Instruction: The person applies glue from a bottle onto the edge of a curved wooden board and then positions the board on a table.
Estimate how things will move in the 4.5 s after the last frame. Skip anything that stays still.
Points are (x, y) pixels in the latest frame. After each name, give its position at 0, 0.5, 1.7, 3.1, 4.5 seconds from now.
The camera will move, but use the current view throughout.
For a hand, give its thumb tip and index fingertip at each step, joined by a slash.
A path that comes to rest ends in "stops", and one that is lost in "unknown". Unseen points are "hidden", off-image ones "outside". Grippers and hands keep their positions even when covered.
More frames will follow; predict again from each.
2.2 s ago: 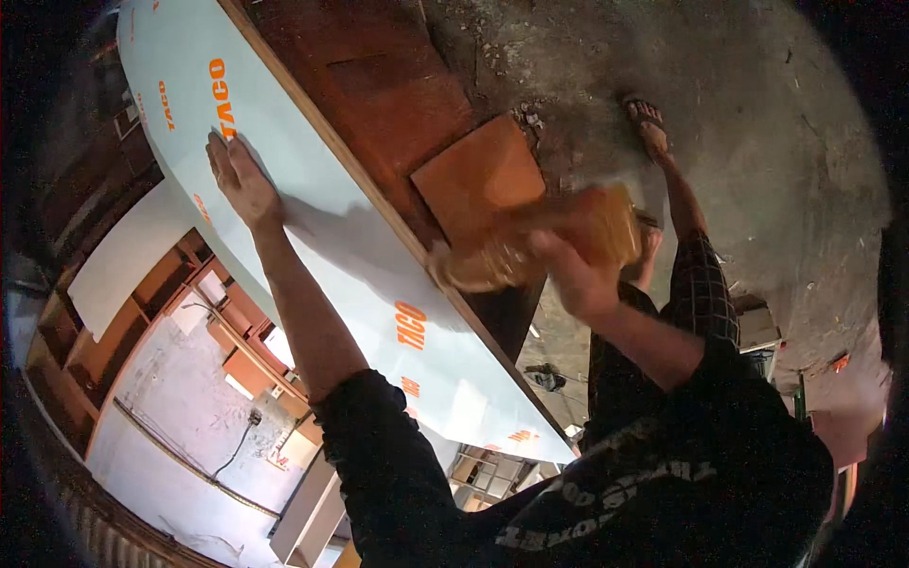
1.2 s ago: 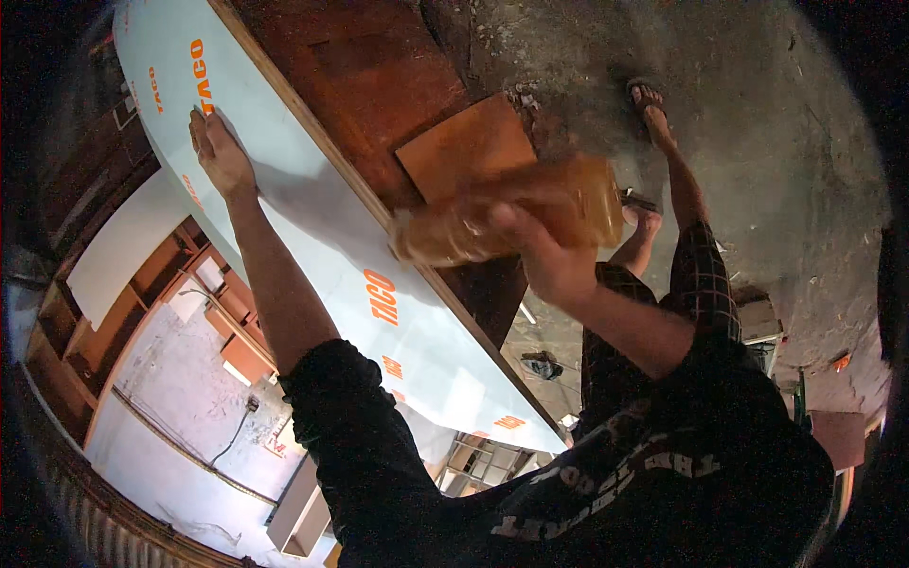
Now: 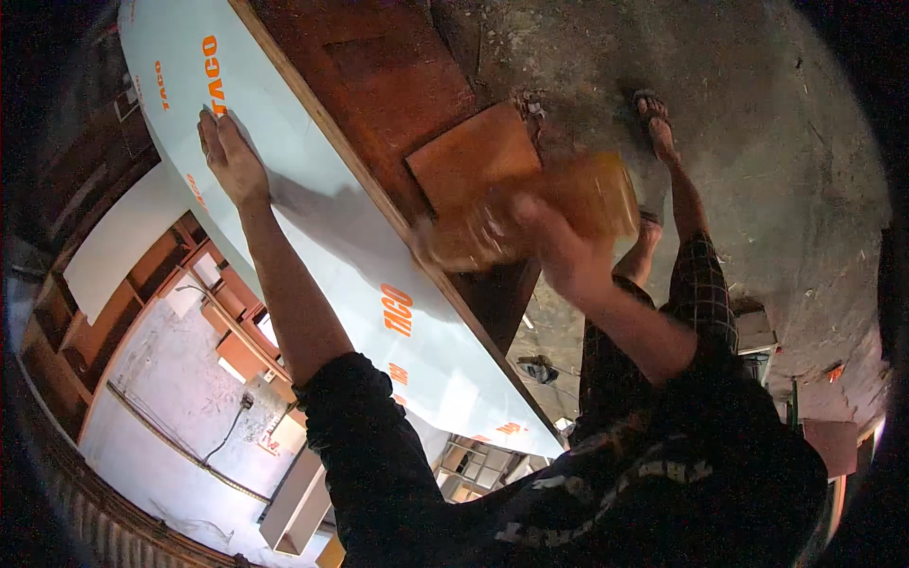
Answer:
plastic bottle of amber glue: (528, 216) (510, 156) hidden hidden hidden
long white laminated wooden board: (294, 231) (294, 231) (294, 231) (294, 231) (202, 84)
left hand: (222, 118)/(207, 111) (220, 123)/(206, 111) (248, 114)/(223, 116) (497, 266)/(500, 230) (437, 350)/(444, 329)
right hand: (512, 210)/(506, 197) (496, 163)/(497, 144) unknown

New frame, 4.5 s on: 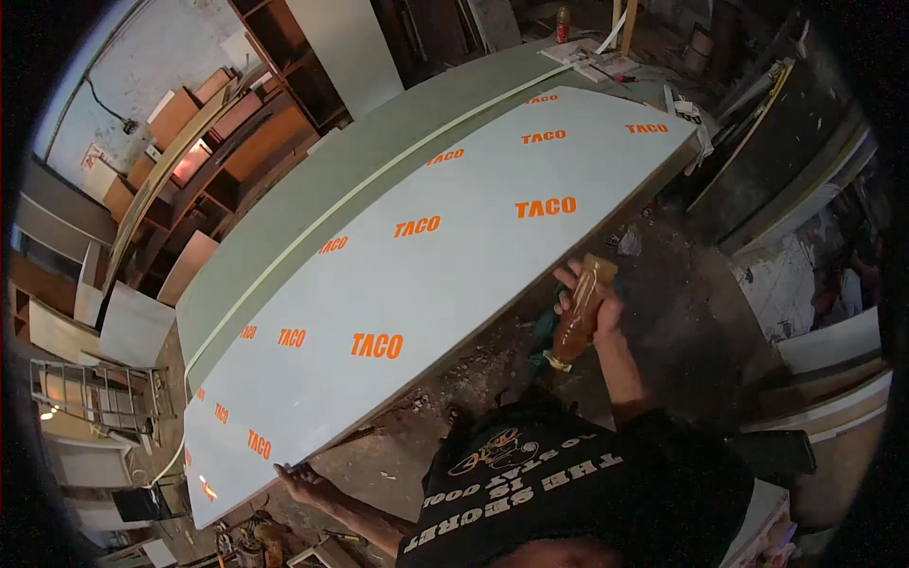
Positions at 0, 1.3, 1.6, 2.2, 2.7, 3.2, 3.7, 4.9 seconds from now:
plastic bottle of amber glue: (581, 312) (540, 260) (524, 242) (536, 232) (492, 74) (138, 305) (126, 351) (172, 257)
long white laminated wooden board: (405, 277) (363, 357) (371, 329) (372, 222) (289, 277) (227, 340) (204, 368) (230, 333)
left hand: (276, 471)/(284, 468) (247, 429)/(243, 424) (236, 411)/(229, 420) (194, 397)/(175, 396) (182, 360)/(157, 358) (171, 383)/(146, 380) (171, 384)/(138, 366) (169, 383)/(136, 365)
right hand: (598, 281)/(567, 260) (568, 231)/(539, 196) (552, 215)/(531, 186) (562, 197)/(535, 180) (515, 29)/(478, 11) (93, 301)/(97, 277) (97, 352)/(99, 341) (143, 254)/(154, 236)

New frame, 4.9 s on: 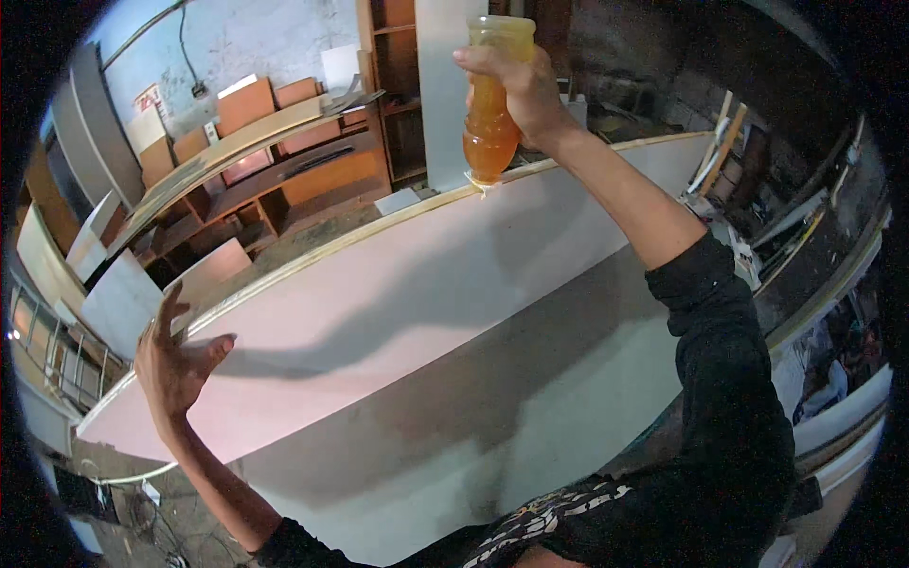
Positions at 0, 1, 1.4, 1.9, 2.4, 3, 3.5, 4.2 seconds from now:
plastic bottle of amber glue: (494, 102) (505, 95) (574, 96) (367, 121) (489, 98) (225, 196) (156, 241) (241, 182)
long white laminated wooden board: (405, 295) (435, 279) (432, 279) (395, 302) (388, 304) (323, 342) (290, 358) (303, 353)
right hand: (464, 59)/(469, 65) (469, 69)/(473, 64) (547, 56)/(549, 58) (320, 86)/(330, 83) (461, 50)/(461, 54) (160, 183)/(175, 170) (108, 209)/(130, 209) (184, 153)/(198, 151)

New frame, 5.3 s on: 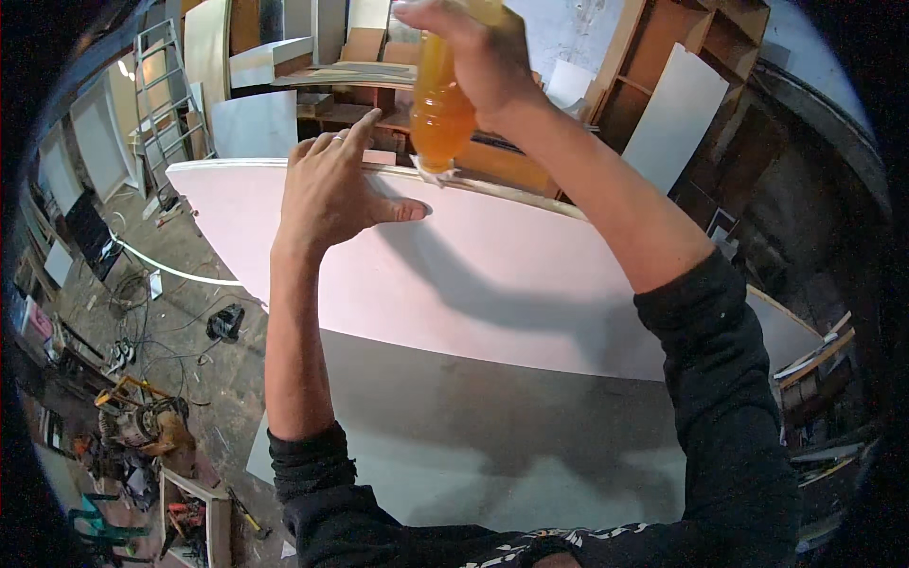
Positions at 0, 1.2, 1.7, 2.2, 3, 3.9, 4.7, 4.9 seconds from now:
plastic bottle of amber glue: (449, 78) (641, 135) (516, 89) (705, 183) (828, 293) (810, 286) (793, 265) (792, 260)
long white laminated wooden board: (462, 273) (527, 282) (518, 284) (557, 294) (615, 314) (613, 307) (607, 308) (625, 310)
left hand: (424, 229)/(374, 113) (419, 224)/(381, 116) (418, 220)/(375, 118) (406, 212)/(385, 119) (321, 201)/(331, 142) (315, 210)/(326, 149) (339, 210)/(335, 149) (348, 204)/(337, 140)
right hand: (419, 10)/(421, 29) (624, 79)/(612, 80) (496, 23)/(498, 38) (691, 139)/(688, 143) (842, 263)/(839, 266) (817, 257)/(816, 252) (803, 233)/(798, 228) (799, 231)/(797, 224)

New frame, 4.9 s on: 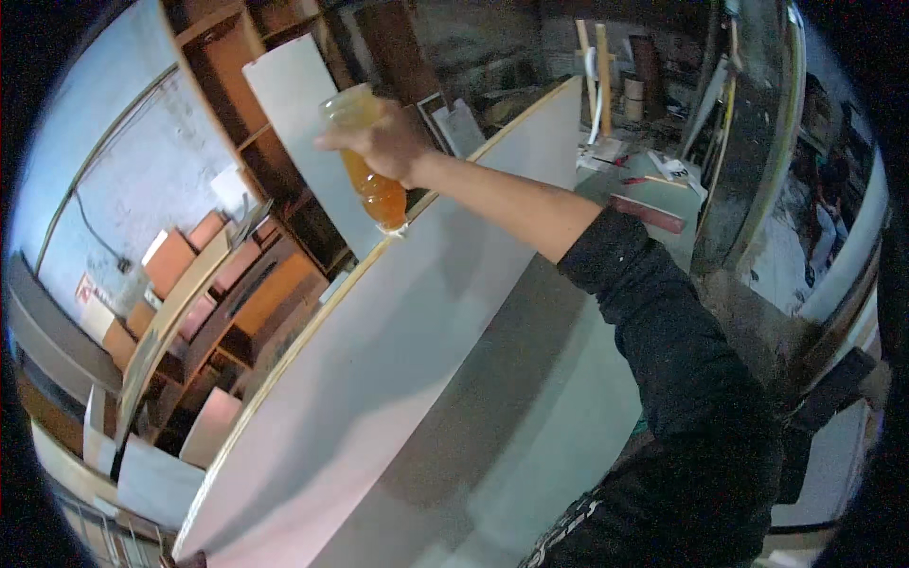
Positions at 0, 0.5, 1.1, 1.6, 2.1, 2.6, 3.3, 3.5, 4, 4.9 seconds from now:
plastic bottle of amber glue: (369, 159) (492, 86) (443, 108) (464, 100) (464, 101) (342, 178) (113, 476) (113, 481) hidden hidden
long white laminated wooden board: (384, 348) (399, 325) (387, 336) (394, 336) (370, 359) (300, 469) (245, 550) (240, 543) outside outside
left hand: (196, 552)/(158, 539) (195, 545)/(158, 531) (197, 558)/(157, 541) (198, 559)/(155, 542) outside/(155, 562) (201, 556)/(146, 545) outside/(153, 563) outside outside outside
right hand: (321, 142)/(328, 127) (460, 67)/(468, 66) (407, 84)/(406, 71) (431, 74)/(436, 75) (425, 78)/(426, 76) (299, 144)/(300, 142) (73, 472)/(76, 441) (73, 477)/(77, 444) unknown

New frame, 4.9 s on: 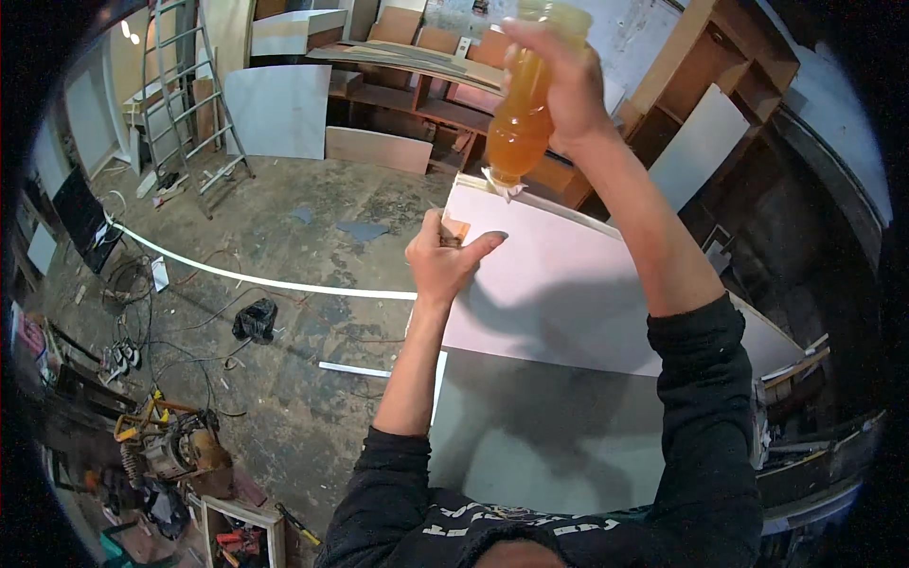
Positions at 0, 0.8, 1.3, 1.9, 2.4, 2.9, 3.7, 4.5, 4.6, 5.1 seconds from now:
plastic bottle of amber glue: (531, 97) (447, 82) (658, 151) (713, 212) (745, 236) (686, 189) (744, 244) (664, 176) (639, 153) (626, 140)
long white laminated wooden board: (582, 291) (571, 294) (599, 300) (615, 307) (631, 312) (609, 308) (627, 313) (601, 300) (603, 300) (595, 296)
left hand: (501, 235)/(456, 231) (499, 238)/(454, 229) (488, 237)/(451, 233) (478, 229)/(442, 216) (467, 225)/(439, 219) (472, 226)/(440, 210) (464, 226)/(435, 221) (480, 234)/(445, 224) (483, 234)/(447, 225) (488, 236)/(446, 230)
right hand: (518, 29)/(514, 40) (417, 27)/(413, 27) (664, 99)/(648, 103) (718, 173)/(714, 168) (752, 199)/(743, 196) (689, 146)/(678, 140) (752, 210)/(747, 208) (667, 132)/(655, 126) (625, 118)/(625, 99) (640, 80)/(620, 83)

